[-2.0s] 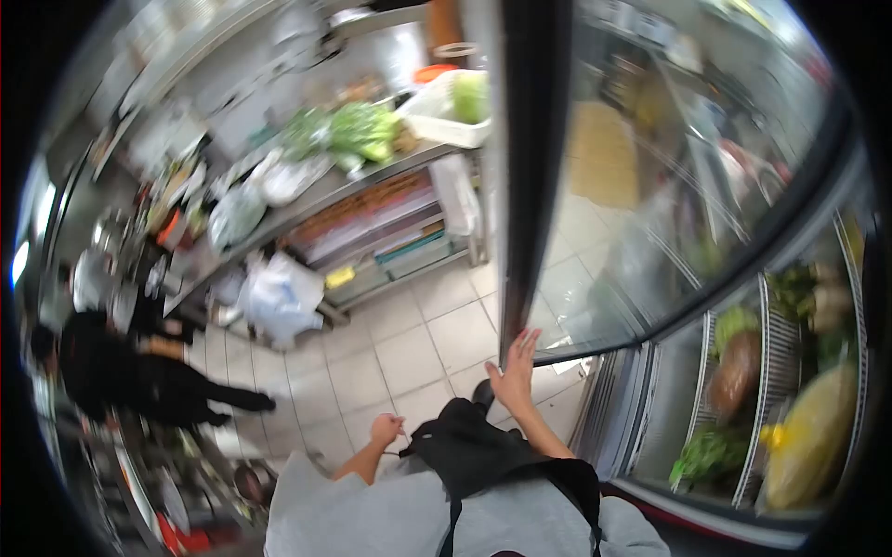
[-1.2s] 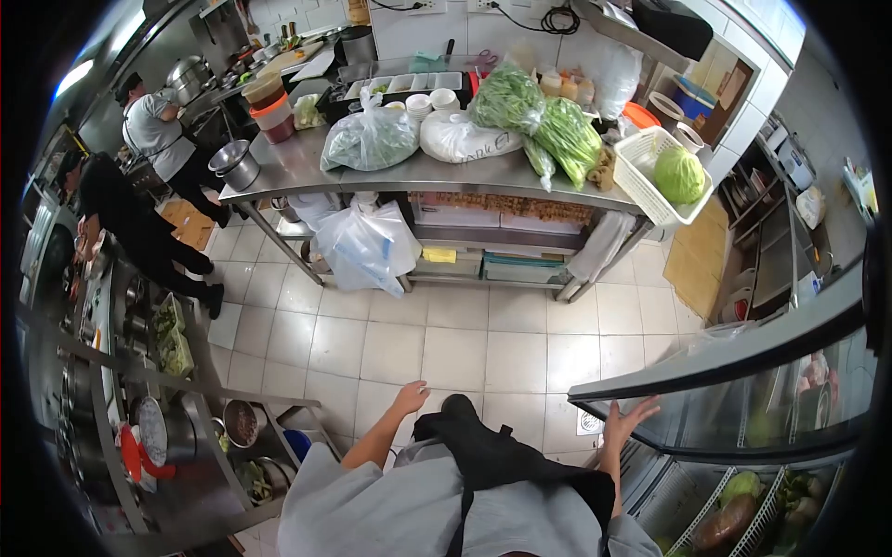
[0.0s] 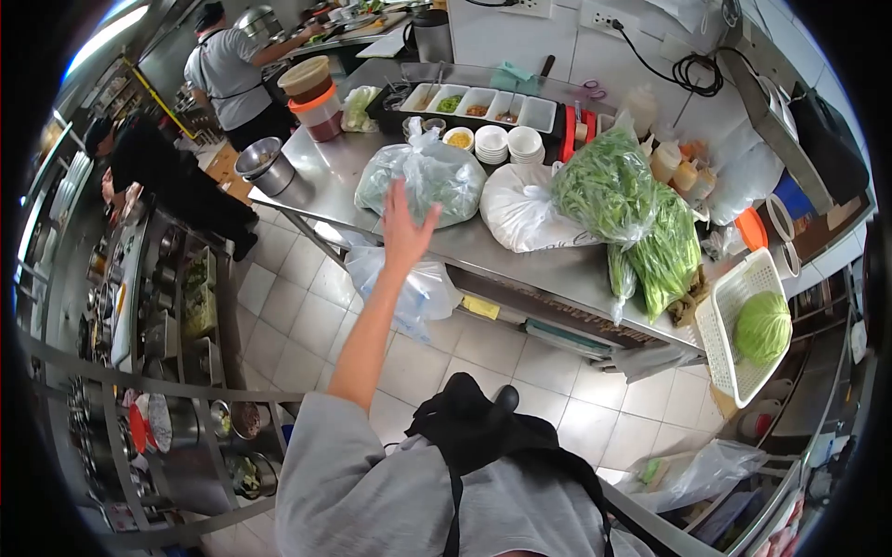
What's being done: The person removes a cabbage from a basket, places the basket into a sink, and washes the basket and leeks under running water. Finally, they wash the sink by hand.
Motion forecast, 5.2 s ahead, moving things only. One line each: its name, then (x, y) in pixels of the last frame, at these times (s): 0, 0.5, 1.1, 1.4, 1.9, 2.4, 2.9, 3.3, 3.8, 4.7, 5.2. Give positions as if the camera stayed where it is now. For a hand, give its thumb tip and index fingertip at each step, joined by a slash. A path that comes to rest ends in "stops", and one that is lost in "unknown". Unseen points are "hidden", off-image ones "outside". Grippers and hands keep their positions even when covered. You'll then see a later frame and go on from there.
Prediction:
glass refrigerator door: (669, 536) outside outside outside hidden outside (745, 553) outside outside hidden hidden
knotted clear bag of greens: (421, 184) (426, 177) (410, 163) (425, 184) (425, 185) (425, 185) (425, 185) (425, 185) hidden hidden hidden
white plastic basket: (744, 329) (744, 329) (744, 329) (744, 329) (748, 331) (740, 336) (704, 381) (731, 366) (764, 371) (804, 379) (829, 356)
round green cabbage: (762, 329) (762, 329) (762, 329) (762, 329) (764, 331) (752, 345) (717, 393) (726, 372) (739, 358) (785, 385) (817, 375)
loose cabbage leaves: hidden hidden hidden hidden hidden hidden (752, 427) (770, 406) (780, 414) (810, 399) hidden
left hand: (439, 206)/(406, 179) (413, 157)/(395, 147) (389, 138)/(369, 138) (459, 188)/(432, 167) (742, 352)/(716, 338) (712, 354)/(712, 353) (657, 392)/(663, 378) (682, 373)/(686, 362) (726, 354)/(726, 350) (790, 376)/(790, 367) (821, 343)/(821, 339)
right hand: (606, 488)/(622, 511) (615, 514)/(619, 537) (647, 532)/(654, 553) (649, 529)/(657, 555) (659, 518)/(671, 553) (680, 508)/(685, 544) (647, 501)/(661, 509) (645, 465)/(646, 466) (626, 480)/(631, 486) (801, 397)/(800, 394) (827, 389)/(825, 372)

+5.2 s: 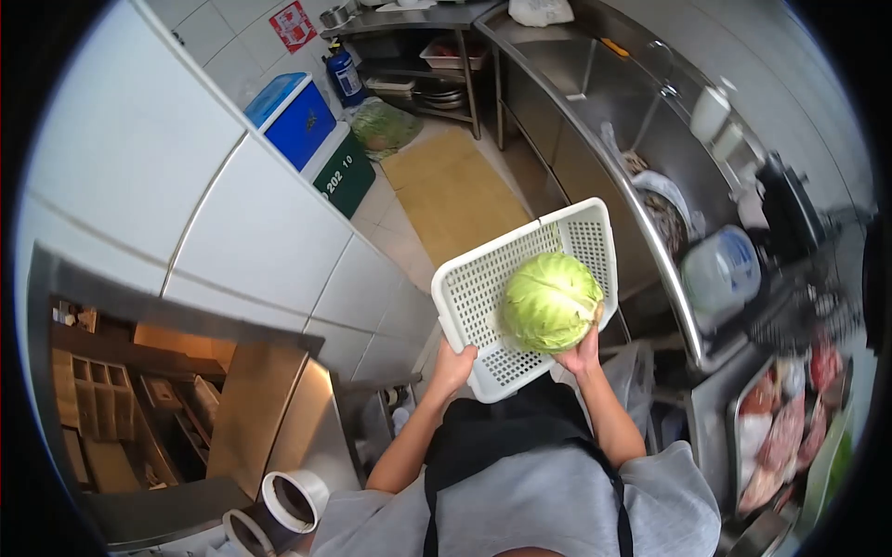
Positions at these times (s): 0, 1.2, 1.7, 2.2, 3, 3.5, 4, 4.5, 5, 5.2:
white plastic basket: (519, 299) (427, 144) (388, 213) (287, 264) stops
round green cabbage: (552, 301) (554, 123) (541, 83) (490, 120) (432, 198) (430, 183) (400, 164) (364, 133) (367, 121) (378, 127)
gray plastic vegetable bin: hidden hidden hidden hidden (395, 116) (406, 125) (412, 139) (435, 154) (430, 166) (428, 165)
loose cabbage leaves: hidden (456, 121) (427, 169) (305, 205) hidden hidden hidden hidden hidden hidden
left hand: (470, 350)/(467, 322) (435, 184)/(424, 177) (435, 247)/(420, 248) (371, 214)/(368, 214) (423, 220)/(429, 214) (421, 206)/(428, 200) (391, 194)/(395, 187) (362, 162)/(362, 161) (393, 132)/(374, 130) (407, 141)/(393, 134)
right hand: (600, 301)/(557, 291) (581, 122)/(558, 119) (573, 81)/(552, 80) (515, 109)/(494, 115) (398, 111)/(403, 100) (430, 119)/(430, 116) (454, 137)/(451, 134) (467, 154)/(463, 151) (471, 161)/(465, 158) (473, 165)/(465, 163)

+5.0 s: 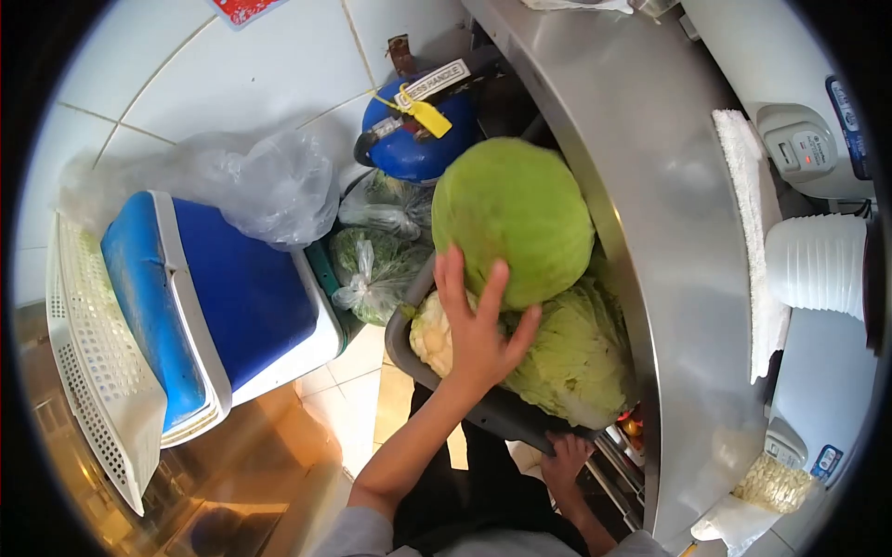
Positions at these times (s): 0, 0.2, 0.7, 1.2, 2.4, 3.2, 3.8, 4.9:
round green cabbage: (511, 223) (515, 259) (509, 217) (467, 222) (497, 195) (534, 135) hidden hidden
gray plastic vegetable bin: (509, 334) (509, 326) (494, 333) (494, 353) (497, 335) (536, 277) (561, 201) (556, 155)
left hand: (528, 305)/(497, 257) (523, 345)/(522, 312) (508, 246)/(484, 224) (499, 241)/(476, 205) (519, 218)/(504, 176) (560, 195)/(559, 157) (473, 349)/(459, 311) (369, 492)/(360, 482)
right hand: (548, 445)/(548, 432) (538, 458)/(537, 440) (524, 461)/(523, 443) (508, 466)/(509, 453) (524, 464)/(530, 447) (604, 397)/(604, 377) (628, 278)/(649, 267) (389, 337)/(392, 311)

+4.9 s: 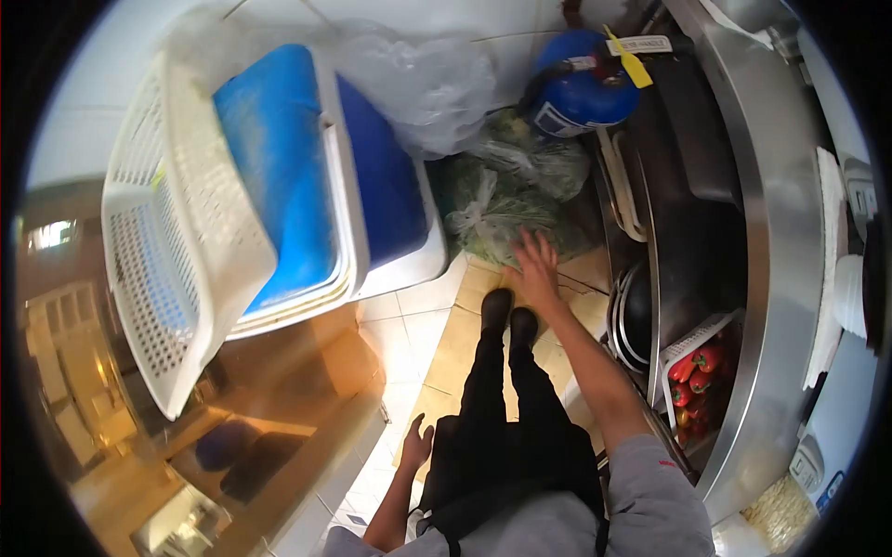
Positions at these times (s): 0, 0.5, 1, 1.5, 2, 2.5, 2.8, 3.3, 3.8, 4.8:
white plastic basket: (178, 237) (178, 237) (178, 237) (157, 253) (212, 299) (312, 502) outside outside outside outside
loose cabbage leaves: hidden (168, 158) (168, 158) (154, 202) (237, 163) (323, 469) (393, 522) outside outside outside
left hand: (431, 425)/(422, 413) (411, 519)/(388, 509) (427, 541)/(412, 537) (329, 535)/(314, 514) (230, 467)/(228, 426) outside/(346, 554) outside outside outside outside

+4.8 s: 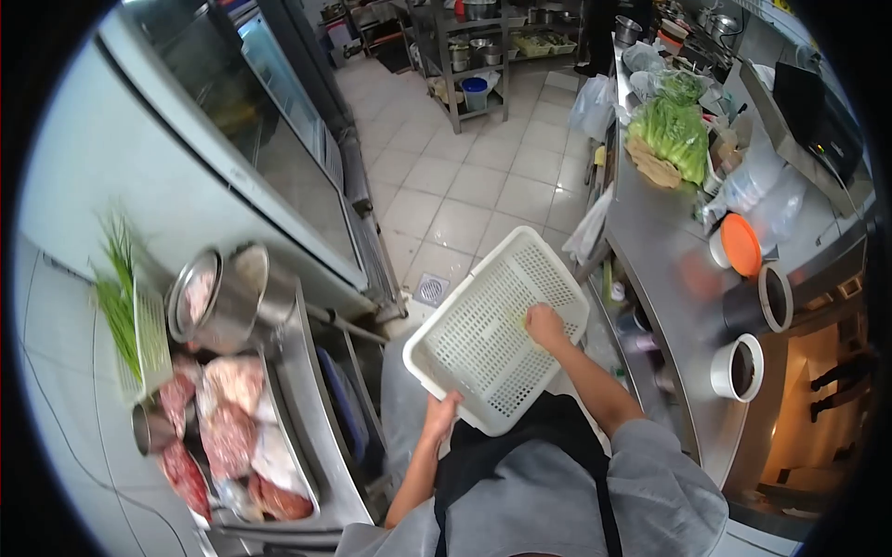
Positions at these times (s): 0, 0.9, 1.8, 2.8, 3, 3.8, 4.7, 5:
white plastic basket: (496, 331) (453, 86) (475, 33) (484, 37) (490, 34) (534, 37) (466, 122) (491, 194)
loose cabbage leaves: (525, 322) (493, 117) (503, 56) (489, 25) (492, 26) (492, 26) hidden hidden
left hand: (458, 394)/(454, 378) (436, 137)/(433, 139) (462, 62)/(457, 66) (465, 55)/(465, 60) (469, 50)/(470, 54) (505, 50)/(512, 56) (496, 130)/(502, 147) (510, 192)/(514, 210)
right hand: (528, 317)/(529, 316) (489, 103)/(492, 104) (506, 35)/(502, 39) (491, 10)/(491, 9) (500, 14)/(501, 15) (535, 85)/(538, 84) (435, 192)/(437, 196) (451, 255)/(449, 263)

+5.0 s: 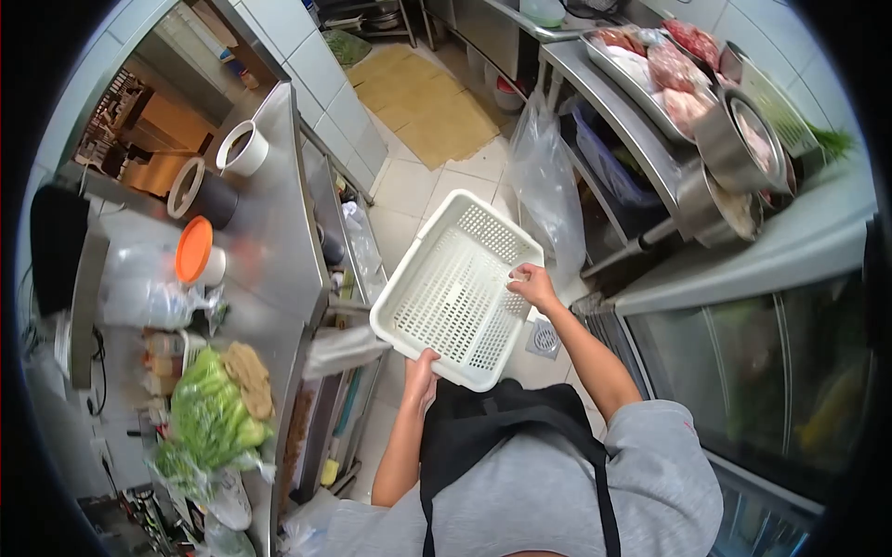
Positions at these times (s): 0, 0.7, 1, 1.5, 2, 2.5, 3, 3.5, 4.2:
white plastic basket: (457, 290) (414, 176) (428, 169) (423, 151) (479, 98) (504, 90) (466, 82) (418, 48) outside
clear plastic trash bag: (544, 188) (544, 188) (554, 185) (528, 161) (532, 157) (537, 163) (536, 135) (507, 104) (507, 104)
left hand: (436, 351)/(434, 335) (402, 202)/(396, 205) (417, 186)/(411, 193) (407, 169)/(398, 174) (440, 129)/(433, 118) (453, 103)/(455, 78) (425, 96)/(423, 95) (380, 61)/(380, 63) outside
right hand: (513, 282)/(514, 272) (515, 125)/(514, 122) (548, 166)/(551, 164) (474, 156)/(476, 143) (508, 148)/(522, 154) (522, 149)/(532, 153) (519, 141)/(530, 144) (457, 49)/(458, 47) outside

